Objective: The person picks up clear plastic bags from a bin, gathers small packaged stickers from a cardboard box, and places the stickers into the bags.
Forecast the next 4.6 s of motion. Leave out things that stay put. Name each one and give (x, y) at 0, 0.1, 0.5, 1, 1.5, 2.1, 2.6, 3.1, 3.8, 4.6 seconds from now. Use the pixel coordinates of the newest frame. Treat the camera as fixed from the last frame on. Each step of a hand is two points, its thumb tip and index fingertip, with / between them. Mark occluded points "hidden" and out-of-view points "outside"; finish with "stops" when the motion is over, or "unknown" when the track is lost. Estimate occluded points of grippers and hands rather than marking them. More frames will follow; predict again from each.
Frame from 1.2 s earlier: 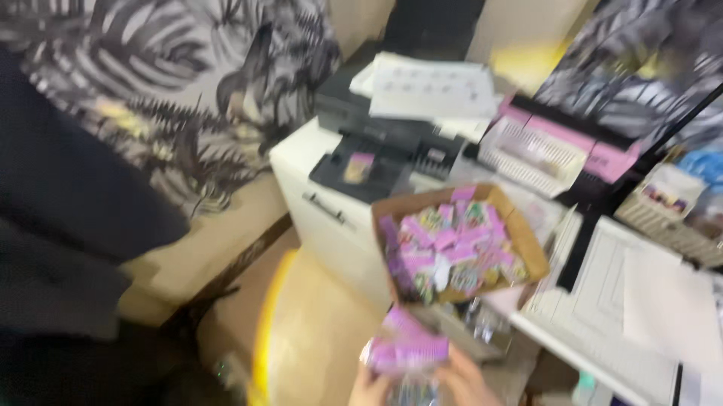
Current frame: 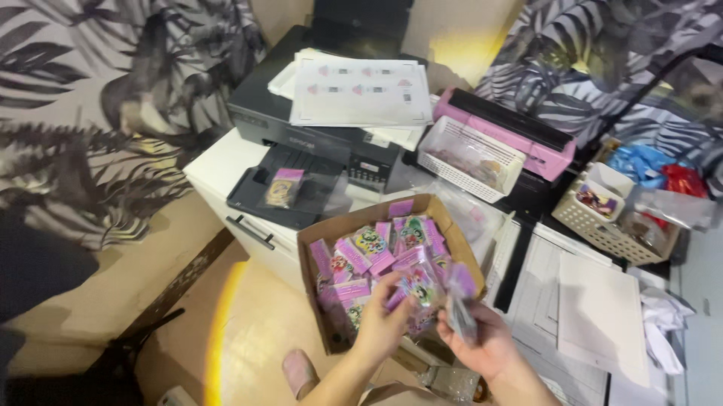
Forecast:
stack of sticker packets with purple headers: (443, 299) (443, 296) (453, 289) (455, 323) (504, 339) (543, 319) stops
small bunch of sticker packets with purple headers: hidden hidden hidden hidden hidden hidden (357, 281) (303, 275) (363, 283) (388, 282)
left hand: (414, 305)/(409, 281) (427, 308)/(429, 286) (426, 306)/(441, 286) (439, 298)/(438, 294) (492, 346)/(454, 304) (352, 301)/(343, 288) (345, 295)/(342, 293) (305, 280)/(296, 280) (350, 280)/(351, 269) (376, 291)/(366, 264)
right hand: (461, 310)/(453, 303) (458, 304)/(452, 298) (462, 297)/(454, 289) (471, 322)/(464, 299) (507, 344)/(505, 325) (493, 295)/(510, 272) (383, 309)/(381, 290) (387, 285)/(387, 271) (369, 302)/(378, 267) (403, 283)/(402, 274)

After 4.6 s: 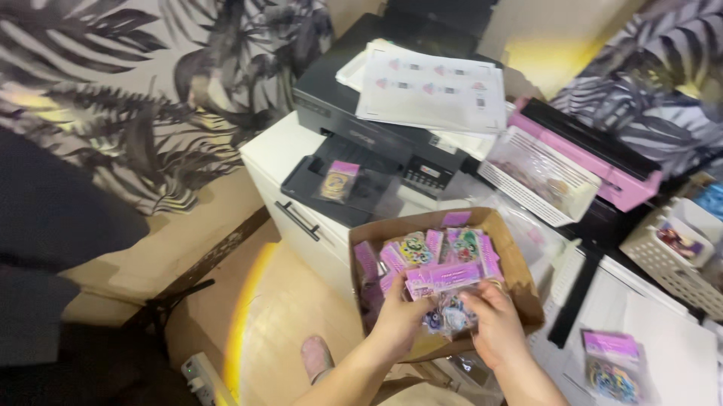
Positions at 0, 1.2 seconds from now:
small bunch of sticker packets with purple headers: (447, 298) (615, 357)
left hand: (437, 306)/(425, 275) (443, 305)/(441, 294)
right hand: (462, 301)/(461, 291) (626, 358)/(648, 344)

